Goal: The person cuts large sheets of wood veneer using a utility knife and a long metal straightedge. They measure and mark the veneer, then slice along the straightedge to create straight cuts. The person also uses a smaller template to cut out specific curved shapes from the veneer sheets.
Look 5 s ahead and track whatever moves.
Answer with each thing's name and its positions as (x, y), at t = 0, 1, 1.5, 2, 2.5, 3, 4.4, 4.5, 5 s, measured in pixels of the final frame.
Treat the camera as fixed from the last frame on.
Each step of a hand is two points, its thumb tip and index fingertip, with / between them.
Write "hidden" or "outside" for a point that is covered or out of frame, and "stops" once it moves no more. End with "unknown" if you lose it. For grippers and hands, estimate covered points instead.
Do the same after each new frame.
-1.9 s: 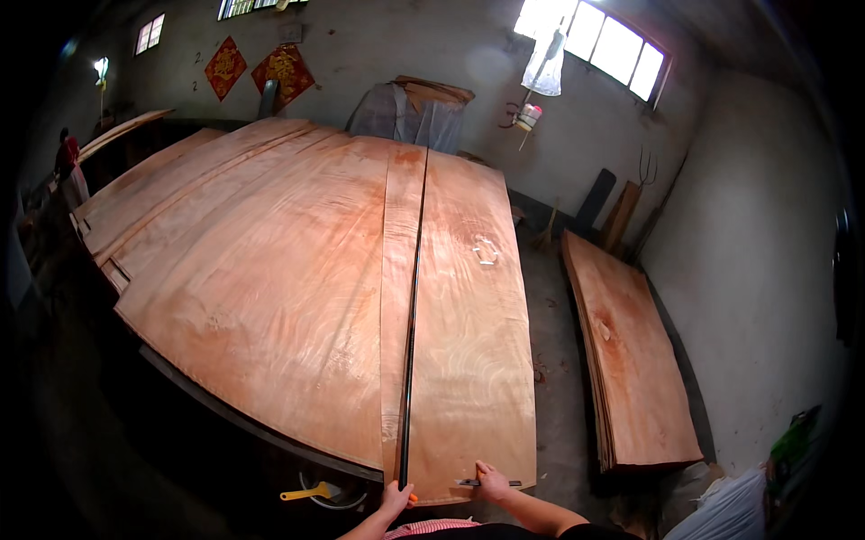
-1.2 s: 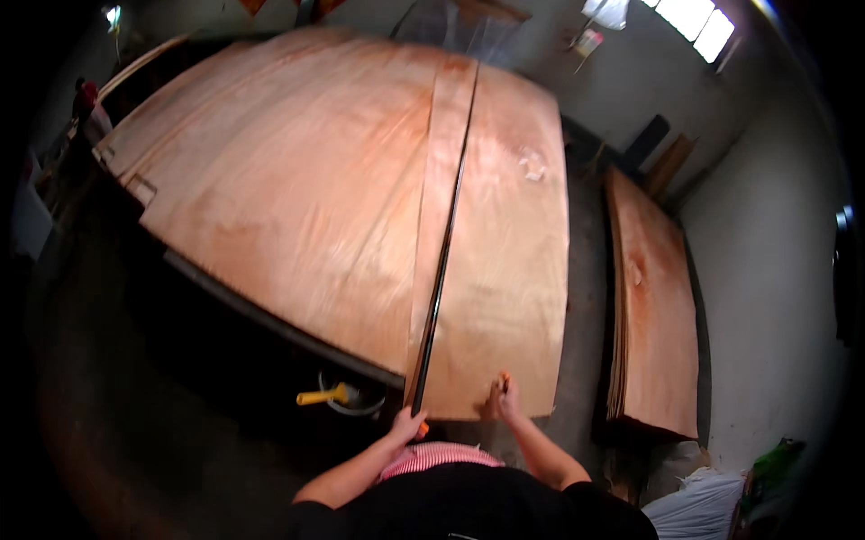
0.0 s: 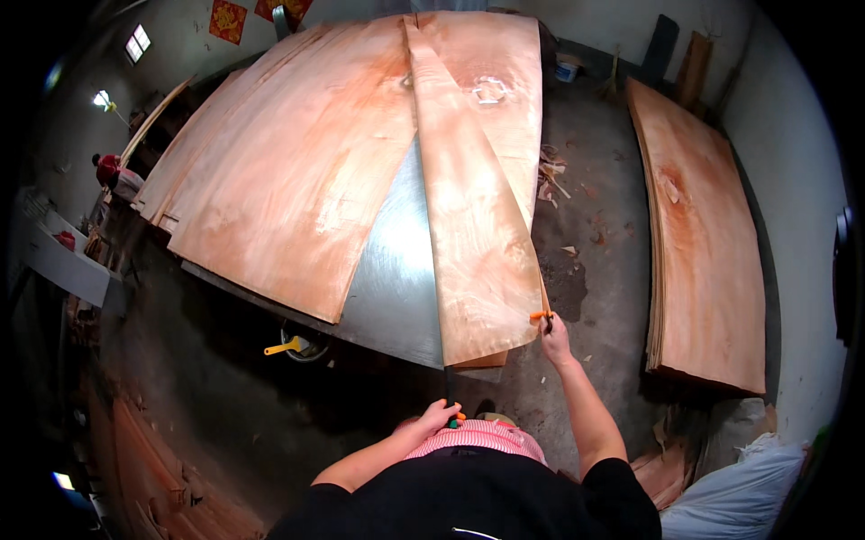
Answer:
large veneer sheet with patched knot: (473, 182) (449, 154) (571, 155) (751, 221) (755, 223) (785, 270) (792, 281) (790, 282) (760, 302)
long black rod with green end: (449, 385) (494, 396) (555, 392) (688, 412) (745, 391) (769, 396) stops
dark utility knife: (547, 321) (498, 355) (572, 347) (706, 374) (758, 361) (776, 372) (780, 370) (778, 372) (776, 376)
left hand: (459, 405)/(459, 408) (464, 408)/(466, 398) (458, 378)/(455, 380) (575, 367)/(565, 368) (621, 321)/(612, 338) (654, 330)/(658, 328) (709, 353)/(709, 355) (708, 357)/(708, 359) (694, 366)/(689, 370)
right hand: (542, 321)/(537, 318) (480, 360)/(491, 351) (552, 349)/(550, 349) (692, 377)/(691, 378) (748, 364)/(749, 363) (769, 374)/(770, 377) (778, 369)/(778, 368) (775, 372)/(776, 372) (773, 376)/(775, 375)

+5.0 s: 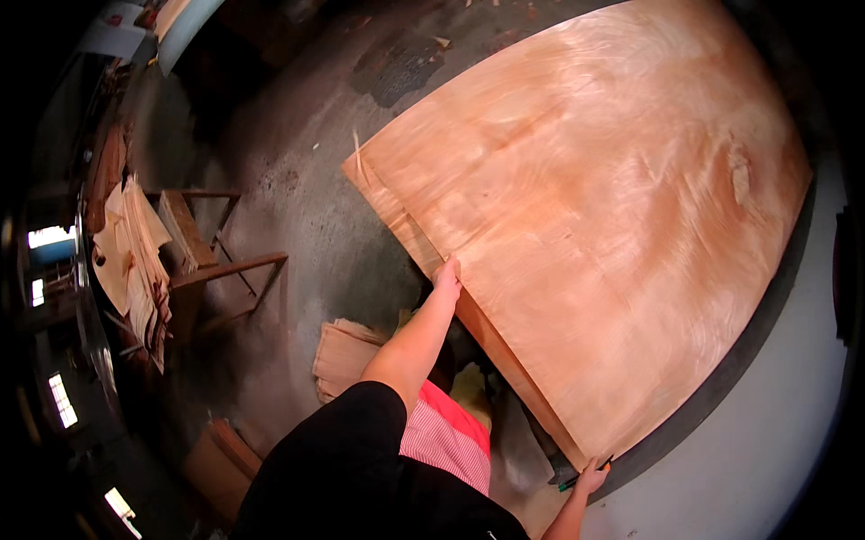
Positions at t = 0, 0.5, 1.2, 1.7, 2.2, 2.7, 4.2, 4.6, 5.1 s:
large veneer sheet with patched knot: (615, 209) (594, 209) (588, 214) (588, 213) (585, 223) (565, 266) (644, 252) (662, 196) (662, 196)
long black rod with green end: (569, 483) (547, 476) (542, 471) (539, 465) (536, 464) (526, 453) (523, 478) (682, 415) (699, 390)
dark utility knife: (604, 464) (580, 458) (574, 455) (573, 448) (569, 449) (554, 437) hidden hidden hidden
left hand: (455, 254)/(452, 258) (435, 266)/(435, 269) (404, 245)/(398, 256) (432, 226)/(407, 237) (417, 228)/(398, 233) (441, 285)/(447, 287) (434, 304)/(424, 294) (431, 304)/(432, 280) (376, 261)/(376, 237)
right hand: (597, 457)/(606, 463) (570, 453)/(582, 459) (564, 450)/(576, 455) (561, 446)/(569, 449) (558, 444)/(564, 447) (550, 433)/(556, 440) (493, 494)/(493, 499) (519, 511)/(517, 517) (519, 474)/(519, 480)

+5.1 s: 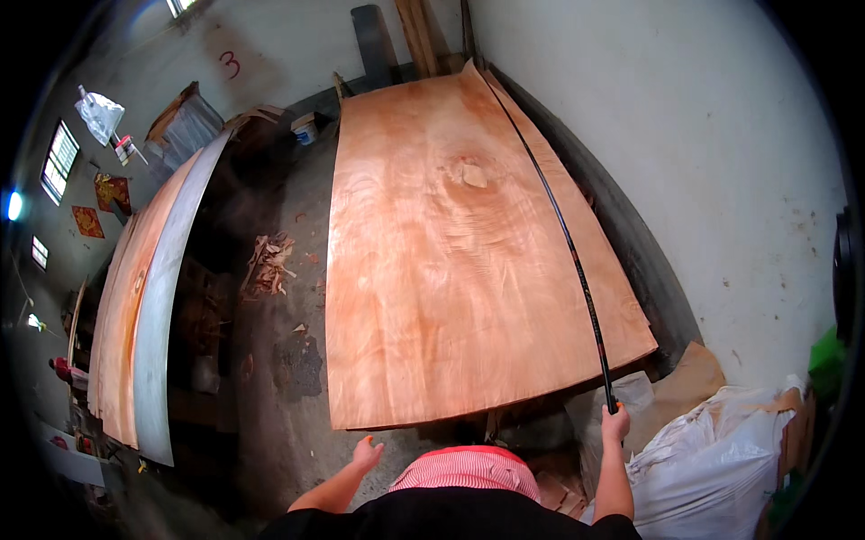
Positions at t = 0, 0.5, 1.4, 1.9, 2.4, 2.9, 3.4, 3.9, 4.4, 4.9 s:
long black rod with green end: (568, 236) (554, 268) (391, 292) (423, 286) (420, 299) (374, 296) (283, 249) (203, 265) (186, 269) (181, 268)
large veneer sheet with knot hole: (124, 310) (124, 310) (124, 310) (124, 310) (124, 310) (124, 310) (124, 310) (124, 310) (124, 310) (128, 367)
left hand: (383, 445)/(371, 438) (362, 482)/(351, 472) (288, 507)/(284, 504) (324, 497)/(320, 487) (313, 516)/(308, 511) (274, 494)/(271, 488) (244, 467)/(244, 466) (193, 459)/(194, 462) (152, 443)/(147, 447) (144, 439)/(142, 449)
right hand: (606, 407)/(615, 407) (577, 471)/(588, 471) (449, 499)/(458, 490) (472, 486)/(486, 479) (463, 499)/(471, 492) (411, 459)/(417, 456) (298, 397)/(302, 395) (217, 360)/(219, 360) (190, 362)/(192, 362) (190, 363)/(192, 362)

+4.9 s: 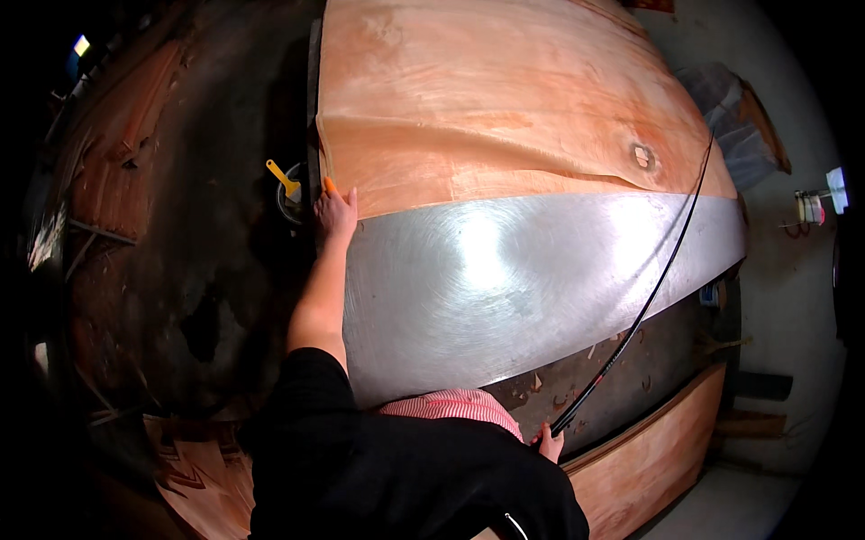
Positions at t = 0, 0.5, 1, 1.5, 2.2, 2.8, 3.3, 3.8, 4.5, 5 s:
long black rod with green end: (655, 290) (648, 297) (651, 295) (637, 321) (654, 321) (583, 196) (480, 136) stops
dark utility knife: hidden hidden hidden hidden (540, 418) (527, 398) (581, 385) (633, 349) (657, 265) (693, 235)
large veneer sheet with knot hole: (493, 101) (490, 106) (496, 102) (517, 112) (536, 164) (542, 138) (542, 138) (542, 138) (585, 141) (600, 129)
left hand: (354, 193)/(328, 180) (329, 178)/(327, 180) (342, 168)/(339, 170) (314, 186)/(317, 186) (370, 378)/(358, 388) (412, 268)/(403, 250) (551, 367)/(557, 354) (594, 353)/(590, 346) (633, 280)/(632, 297) (600, 276)/(601, 273)
right hand: (546, 423)/(547, 428) (543, 424)/(544, 427) (541, 424)/(542, 428) (535, 419)/(536, 422) (551, 413)/(541, 413) (519, 407)/(533, 393) (576, 402)/(585, 387) (631, 365)/(637, 349) (658, 279)/(660, 266) (694, 225)/(690, 230)

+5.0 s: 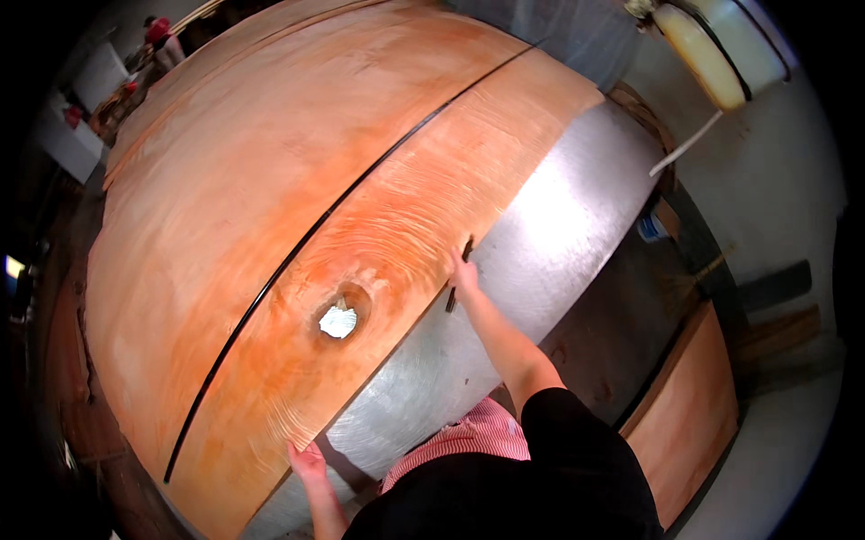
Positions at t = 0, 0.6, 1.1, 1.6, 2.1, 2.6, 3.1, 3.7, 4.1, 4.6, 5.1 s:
dark utility knife: (462, 263) (487, 276) (480, 303) (316, 391) (213, 436) (197, 485) (213, 537) (244, 538) (265, 537) (335, 530) (420, 507)
large veneer sheet with knot hole: (284, 223) (288, 210) (256, 240) stops
small veneer piece with leaf-shaped cutouts: outside outside outside outside outside outside outside outside outside outside (93, 460)
left hand: (285, 441)/(291, 433) (291, 442)/(296, 436) (350, 487)/(357, 483) (370, 523)/(375, 520) outside outside outside unknown
right hand: (453, 248)/(454, 259) (471, 272)/(475, 281) (468, 313)/(466, 318) (318, 400)/(322, 402) (216, 446)/(223, 448) (202, 493)/(206, 493) outside outside outside outside/(406, 539) (418, 514)/(418, 511)

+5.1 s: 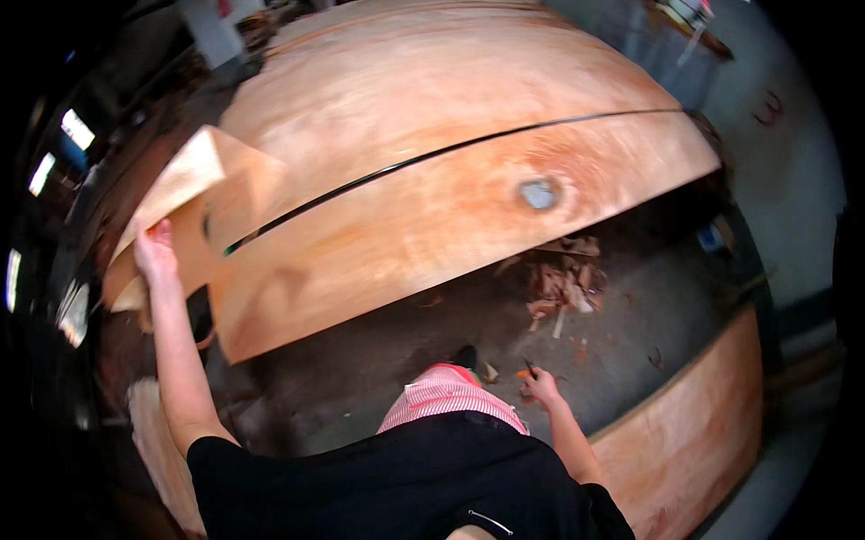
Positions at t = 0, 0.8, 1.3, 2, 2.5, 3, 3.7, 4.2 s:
dark utility knife: (530, 370) (621, 293) (582, 219) (595, 240) (588, 235) (516, 227) (580, 216) (517, 209)
small veneer piece with leaf-shaped cutouts: (189, 202) (467, 163) (482, 217) (501, 233) stops
left hand: (141, 218)/(149, 213) (493, 188)/(492, 196) (540, 236)/(543, 240) (535, 226)/(517, 206) (522, 218)/(507, 199) (503, 215)/(497, 201) (518, 215)/(500, 200) (520, 216)/(500, 199)
right hand: (526, 376)/(523, 377) (618, 296)/(616, 298) (576, 223)/(578, 230) (589, 245)/(593, 252) (588, 240)/(585, 239) (535, 239)/(530, 239) (597, 204)/(594, 206) (532, 196)/(530, 196)

